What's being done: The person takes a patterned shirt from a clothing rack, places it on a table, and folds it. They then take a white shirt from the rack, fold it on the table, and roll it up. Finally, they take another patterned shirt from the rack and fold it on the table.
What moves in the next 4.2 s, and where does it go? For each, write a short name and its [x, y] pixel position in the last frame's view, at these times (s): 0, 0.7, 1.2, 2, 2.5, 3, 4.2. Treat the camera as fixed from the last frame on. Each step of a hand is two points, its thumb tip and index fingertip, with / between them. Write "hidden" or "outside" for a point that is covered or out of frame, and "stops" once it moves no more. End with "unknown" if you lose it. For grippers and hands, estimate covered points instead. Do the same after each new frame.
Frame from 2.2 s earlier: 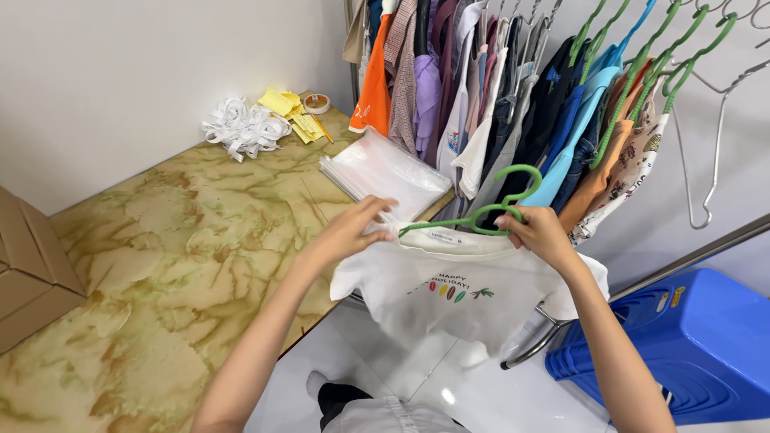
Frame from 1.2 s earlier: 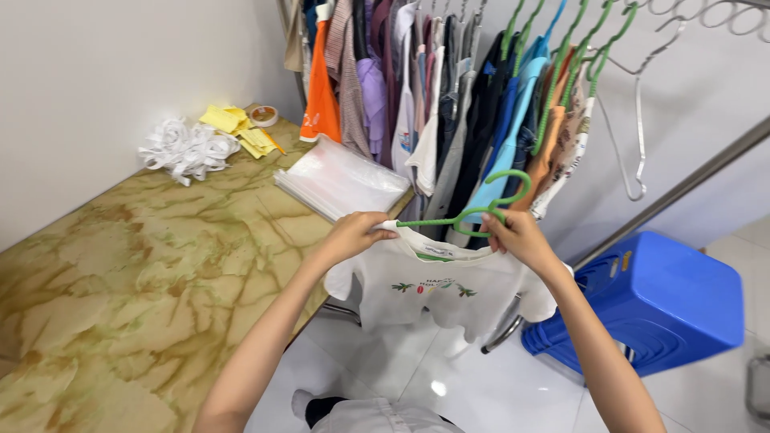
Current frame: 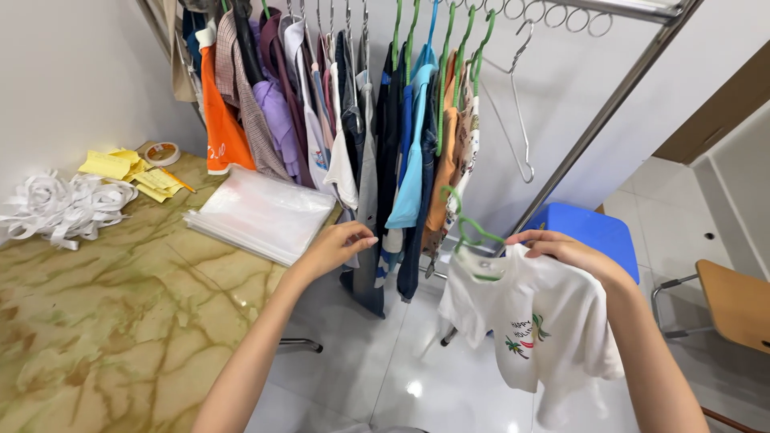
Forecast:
white T-shirt with Happy Holiday print: [535, 319] [463, 215] [467, 208] [492, 199] [481, 178] [481, 178] hidden
green plastic hanger: [473, 233] [507, 72] [500, 71] [499, 67] [499, 67] [499, 67] hidden
left hand: [376, 240]/[376, 240] [361, 213]/[364, 216] [337, 211]/[342, 216] [351, 224]/[354, 231] [364, 227]/[367, 235] [302, 226]/[307, 227] [104, 414]/[70, 419]
right hand: [527, 256]/[509, 244] [497, 131]/[499, 111] [474, 140]/[480, 114] [487, 155]/[506, 152] [438, 189]/[441, 184] [382, 187]/[382, 179] [221, 282]/[222, 261]

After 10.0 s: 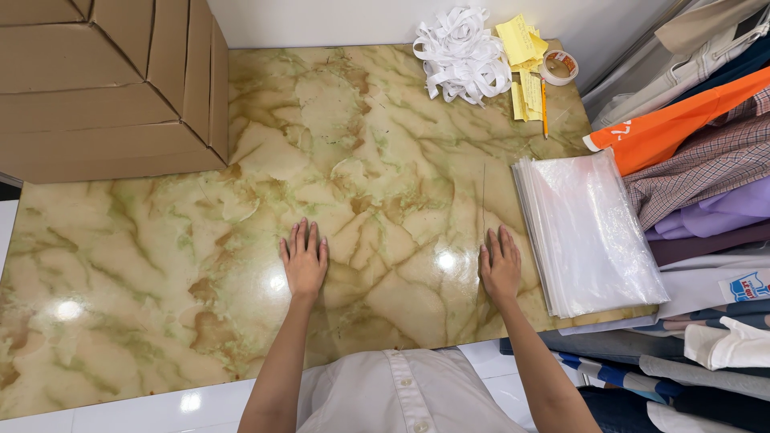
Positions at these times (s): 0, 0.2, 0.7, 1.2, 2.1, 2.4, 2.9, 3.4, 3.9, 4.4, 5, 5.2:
left hand: [324, 241]/[315, 223] [324, 241]/[315, 223] [324, 241]/[316, 223] [325, 240]/[316, 221] [323, 239]/[321, 228] [315, 243]/[318, 227] [302, 233]/[305, 223] [496, 274]/[508, 265] outside outside outside outside

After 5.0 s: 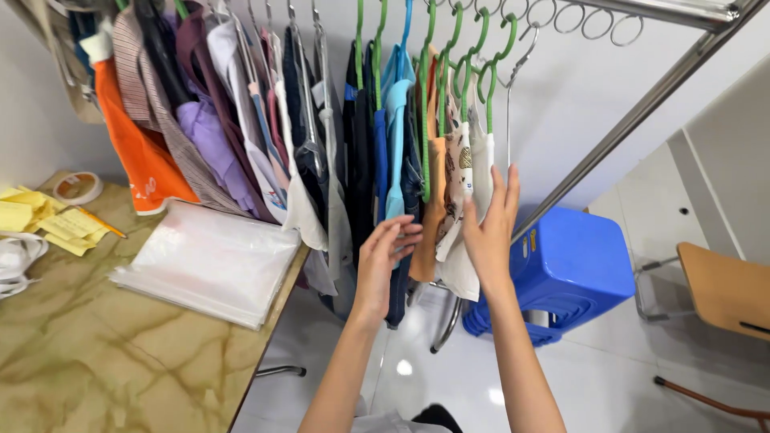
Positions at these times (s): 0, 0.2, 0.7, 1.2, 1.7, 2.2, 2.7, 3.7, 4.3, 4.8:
white T-shirt with Happy Holiday print: [469, 229] [469, 228] [474, 236] [474, 254] [468, 270] [472, 303] [479, 313] [474, 318] [464, 350] [472, 352]
left hand: [397, 227]/[413, 218] [427, 197]/[442, 187] [509, 170]/[480, 157] [523, 191]/[494, 174] [519, 227]/[502, 222] [493, 238]/[493, 248] [480, 245]/[463, 244] [466, 288]/[440, 271] [466, 291]/[457, 281] [459, 303]/[450, 295]
right hand: [469, 199]/[494, 165] [475, 190]/[503, 161] [506, 210]/[506, 199] [498, 232]/[498, 225] [483, 263]/[483, 258] [485, 269]/[482, 263] [499, 276]/[504, 264] [490, 322]/[495, 314] [474, 308]/[476, 300] [485, 343]/[479, 317]

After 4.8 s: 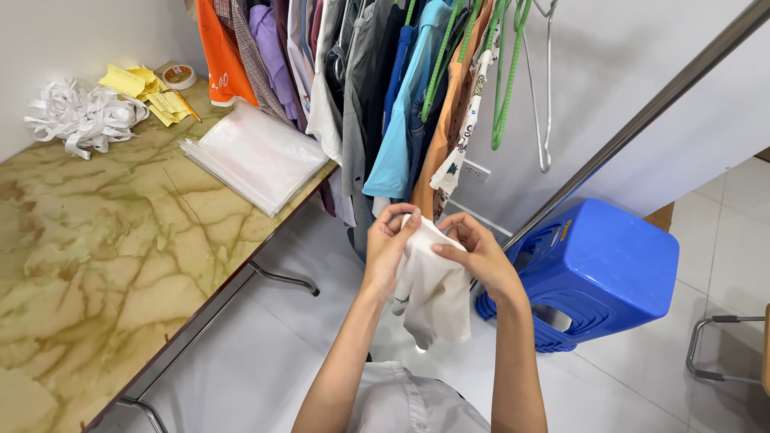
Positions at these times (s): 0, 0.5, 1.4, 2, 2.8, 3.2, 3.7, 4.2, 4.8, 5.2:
white T-shirt with Happy Holiday print: [431, 279] [420, 261] [441, 293] [436, 301] [447, 262] [435, 253] [436, 269] [441, 267] [439, 260] [447, 268]
left hand: [419, 214]/[416, 208] [395, 216]/[387, 202] [442, 235]/[439, 223] [448, 252]/[437, 250] [376, 239]/[371, 237] [364, 209]/[359, 208] [376, 234]/[379, 217] [365, 210]/[358, 205] [354, 217]/[345, 209] [347, 243]/[337, 232]
right hand: [427, 251]/[430, 229] [458, 248]/[467, 243] [450, 244]/[454, 236] [443, 263]/[442, 255] [520, 217]/[519, 205] [522, 208]/[522, 204] [533, 195]/[531, 192] [522, 222]/[517, 218] [538, 204]/[533, 205] [545, 201]/[540, 203]

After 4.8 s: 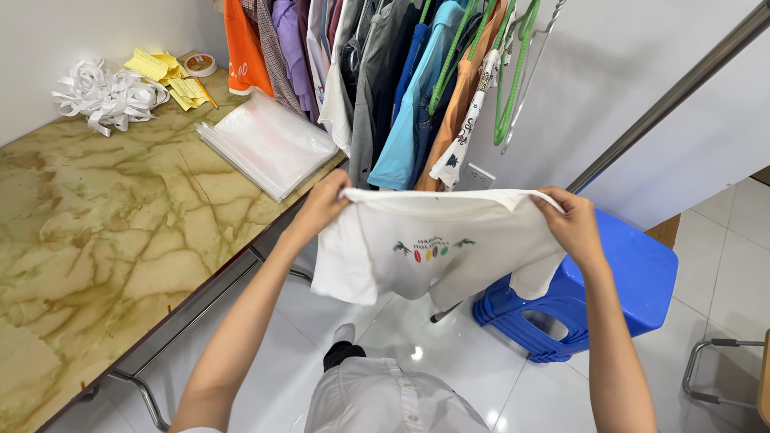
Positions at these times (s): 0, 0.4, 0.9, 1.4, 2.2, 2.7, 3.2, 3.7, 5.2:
white T-shirt with Happy Holiday print: [436, 243] [443, 252] [424, 257] [420, 245] [424, 267] [450, 271] [424, 234] [443, 230] [140, 249]
left hand: [357, 198]/[349, 190] [349, 224]/[339, 212] [341, 206]/[327, 210] [437, 212]/[425, 204] [431, 204]/[458, 226] [431, 251]/[435, 193] [441, 197]/[430, 187] [407, 201]/[405, 205] [51, 227]/[53, 228]
right hand: [533, 194]/[528, 195] [540, 193]/[535, 194] [518, 229]/[511, 238] [434, 208]/[422, 212] [424, 240]/[422, 223] [458, 256]/[442, 235] [497, 216]/[493, 217] [510, 207]/[505, 204] [160, 177]/[151, 173]

